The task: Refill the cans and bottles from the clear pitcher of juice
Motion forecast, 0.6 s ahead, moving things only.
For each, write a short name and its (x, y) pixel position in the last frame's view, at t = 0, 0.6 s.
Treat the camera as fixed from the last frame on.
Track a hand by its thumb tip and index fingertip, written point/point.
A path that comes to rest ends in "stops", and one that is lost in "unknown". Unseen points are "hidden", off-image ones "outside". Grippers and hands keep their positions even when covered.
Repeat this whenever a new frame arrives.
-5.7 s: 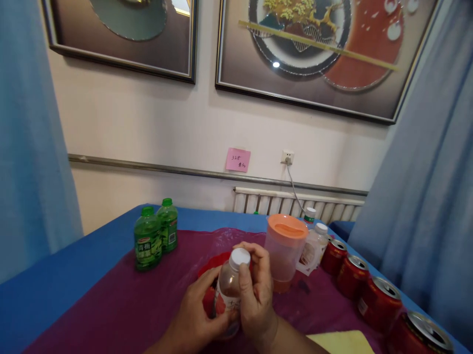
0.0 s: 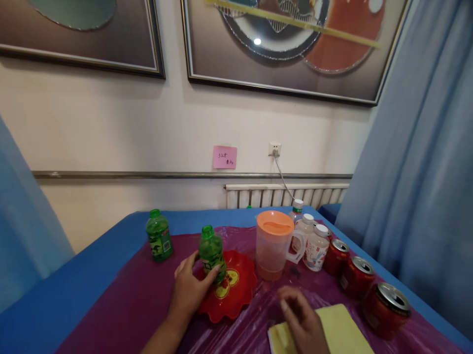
left hand: (216, 264)/(203, 250) (219, 274)/(210, 257)
right hand: (282, 302)/(280, 300) (293, 225)/(296, 241)

